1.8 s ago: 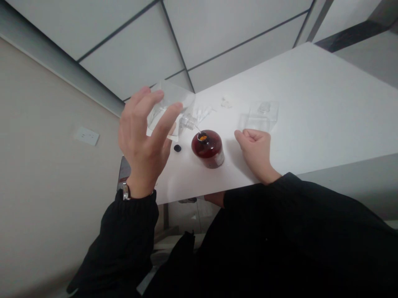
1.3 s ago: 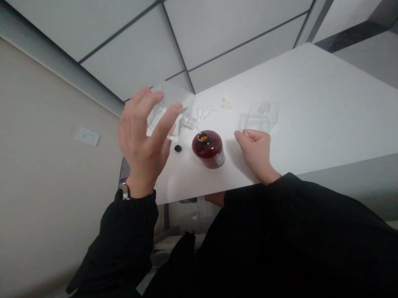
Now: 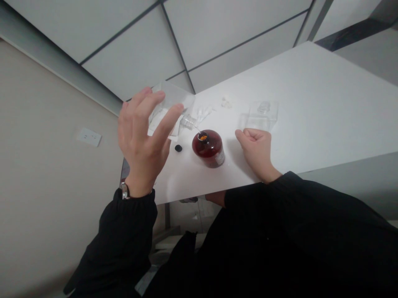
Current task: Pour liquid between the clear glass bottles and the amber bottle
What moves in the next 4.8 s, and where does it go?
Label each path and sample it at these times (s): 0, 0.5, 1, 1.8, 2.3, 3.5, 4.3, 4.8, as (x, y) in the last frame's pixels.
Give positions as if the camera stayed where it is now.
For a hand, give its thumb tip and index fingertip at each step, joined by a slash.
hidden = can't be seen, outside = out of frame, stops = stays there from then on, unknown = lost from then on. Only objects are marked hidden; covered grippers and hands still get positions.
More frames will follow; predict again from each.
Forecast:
clear square glass bottle: (174, 109) (174, 109) (175, 109) (177, 109) (179, 109) (182, 108) (184, 108) (186, 108)
left hand: (169, 125)/(180, 106) (169, 127)/(182, 106) (170, 127)/(184, 106) (169, 127)/(187, 108) (176, 128)/(185, 108) (177, 129)/(191, 112) (179, 128)/(193, 114) (176, 126)/(194, 115)

